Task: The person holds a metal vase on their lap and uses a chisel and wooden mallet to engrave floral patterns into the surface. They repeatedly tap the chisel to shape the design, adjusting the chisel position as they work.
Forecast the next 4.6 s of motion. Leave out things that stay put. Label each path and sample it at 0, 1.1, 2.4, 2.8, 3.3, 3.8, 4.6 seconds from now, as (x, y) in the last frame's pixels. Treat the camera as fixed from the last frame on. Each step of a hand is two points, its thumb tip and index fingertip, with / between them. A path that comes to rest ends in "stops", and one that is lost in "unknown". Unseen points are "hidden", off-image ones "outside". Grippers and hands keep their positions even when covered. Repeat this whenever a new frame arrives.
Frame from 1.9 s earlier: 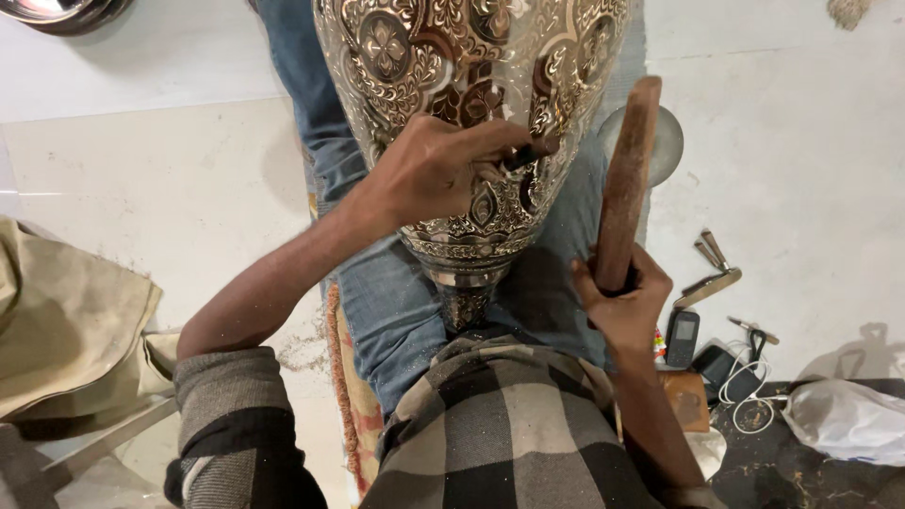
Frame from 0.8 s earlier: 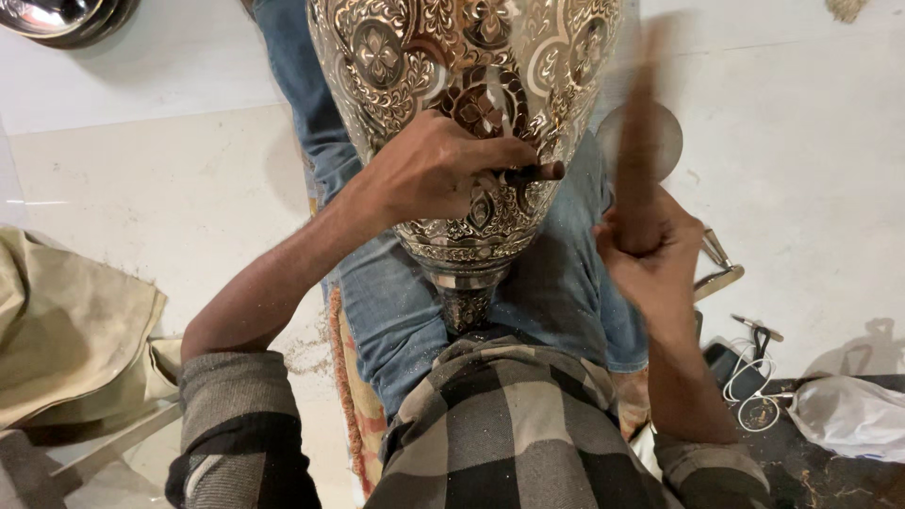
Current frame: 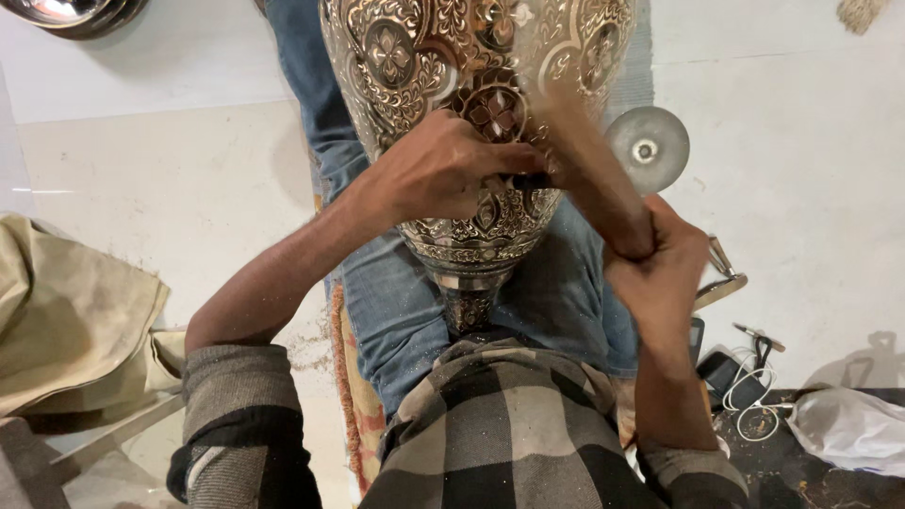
wooden mallet stick: (594, 173) (653, 190) (722, 139) (601, 172) (600, 166) (747, 103) (632, 102)
small metal chisel: (526, 181) (536, 192) (520, 176) (504, 164) (502, 158) (512, 160) (518, 166)
left hand: (482, 170)/(547, 163) (475, 174)/(548, 174) (460, 183)/(520, 155) (470, 158)/(517, 141) (448, 165)/(497, 134) (455, 179)/(505, 139) (455, 178)/(511, 146)
right hand: (611, 230)/(621, 226) (593, 246)/(605, 242) (608, 209)/(626, 211) (589, 249)/(602, 243) (573, 247)/(596, 244) (614, 195)/(632, 192) (622, 218)/(637, 194)

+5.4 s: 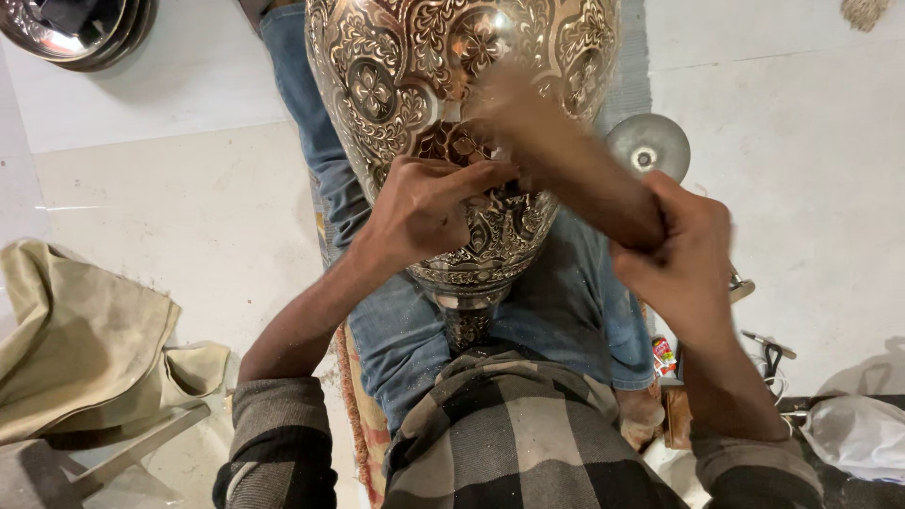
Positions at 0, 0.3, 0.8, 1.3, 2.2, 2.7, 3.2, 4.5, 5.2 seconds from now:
wooden mallet stick: (568, 158) (622, 155) (570, 154) (663, 85) (579, 168) (564, 270) (470, 191) (419, 218) (402, 206)
small metal chisel: (512, 184) (521, 189) (520, 189) (500, 168) (492, 164) (431, 185) hidden hidden hidden
left hand: (456, 192)/(514, 163) (456, 196)/(513, 168) (450, 190)/(509, 167) (449, 197)/(485, 151) (459, 171)/(492, 138) (464, 193)/(440, 164) (453, 219)/(433, 194) (449, 220)/(422, 205) (445, 236)/(440, 236)
right hand: (611, 240)/(626, 213) (610, 238)/(619, 225) (613, 234)/(626, 218) (596, 203)/(613, 188) (601, 250)/(606, 232) (535, 329)/(553, 303) (602, 293)/(594, 223) (566, 219)/(589, 197) (578, 242)/(585, 199)

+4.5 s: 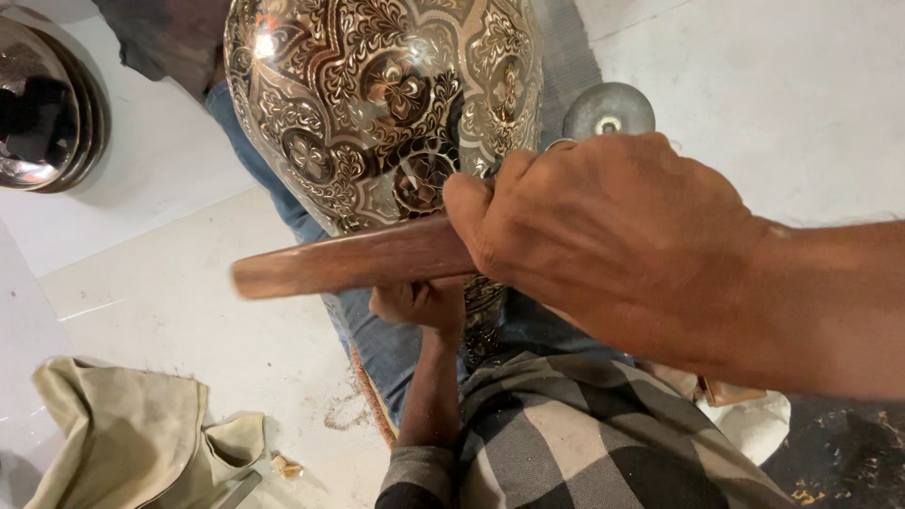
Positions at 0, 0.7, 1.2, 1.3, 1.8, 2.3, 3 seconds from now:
wooden mallet stick: (396, 254) (378, 245) (321, 254) (350, 253) (349, 241) (286, 204) (263, 345)
left hand: (433, 241)/(404, 233) (434, 257)/(430, 256) (425, 248)/(421, 252) (428, 252)/(428, 260) (431, 256)/(427, 249) (425, 234)/(383, 222) (427, 286)/(402, 234)
right hand: (538, 217)/(554, 191) (558, 235)/(551, 193) (559, 242)/(494, 171) (560, 238)/(513, 168) (527, 210)/(495, 172) (515, 249)/(481, 196) (516, 273)/(454, 218)

